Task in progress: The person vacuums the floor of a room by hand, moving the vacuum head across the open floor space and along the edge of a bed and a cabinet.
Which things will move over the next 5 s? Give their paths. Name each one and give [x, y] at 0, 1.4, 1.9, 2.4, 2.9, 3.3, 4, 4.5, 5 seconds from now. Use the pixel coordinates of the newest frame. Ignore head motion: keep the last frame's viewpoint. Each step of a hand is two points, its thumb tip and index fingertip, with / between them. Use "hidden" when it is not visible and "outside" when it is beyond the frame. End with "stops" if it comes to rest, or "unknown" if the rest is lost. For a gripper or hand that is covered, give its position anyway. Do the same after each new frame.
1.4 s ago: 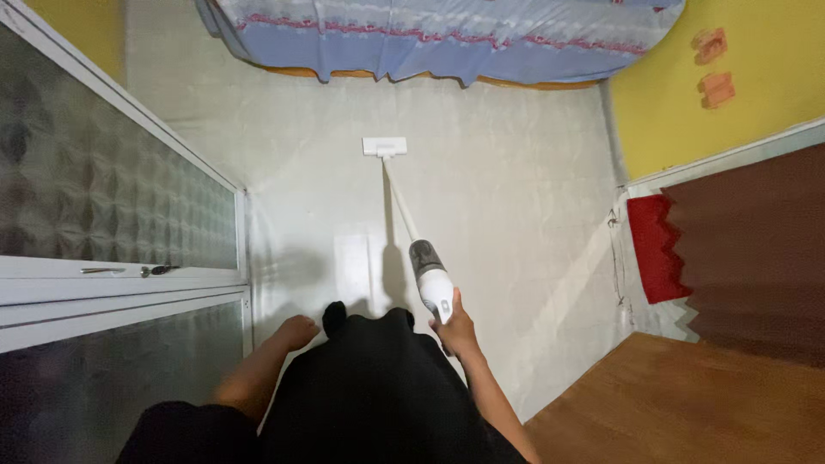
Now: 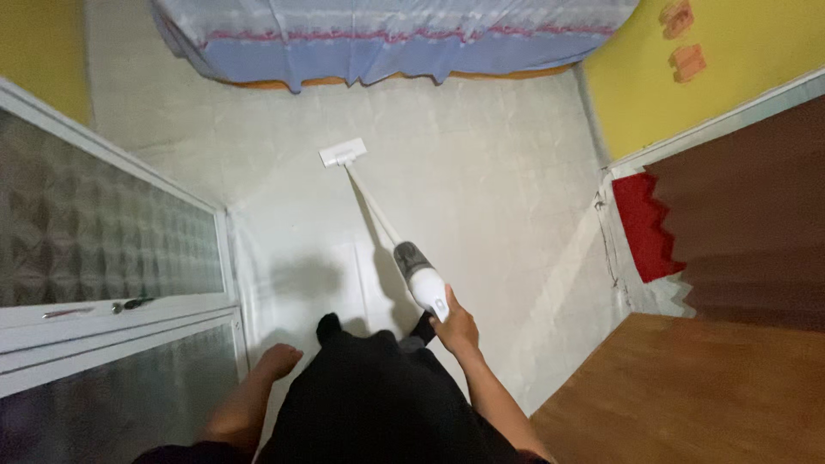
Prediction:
white stick vacuum cleaner: [407, 253] [452, 238] [462, 262] [474, 293] [454, 246] [458, 248] [440, 236] [471, 289] [493, 265]
left hand: [305, 351]/[295, 362] [361, 325]/[352, 328] [354, 324]/[346, 329] [361, 312]/[354, 317] [360, 311]/[349, 310] [359, 316]/[348, 317] [352, 325]/[354, 322] [354, 321]/[350, 318] [376, 313]/[365, 314]
right hand: [431, 321]/[450, 284] [474, 305]/[491, 273] [481, 336]/[501, 305] [499, 364]/[525, 329] [470, 311]/[493, 281] [478, 317]/[499, 280] [466, 305]/[483, 268] [505, 366]/[524, 329] [522, 341]/[540, 305]

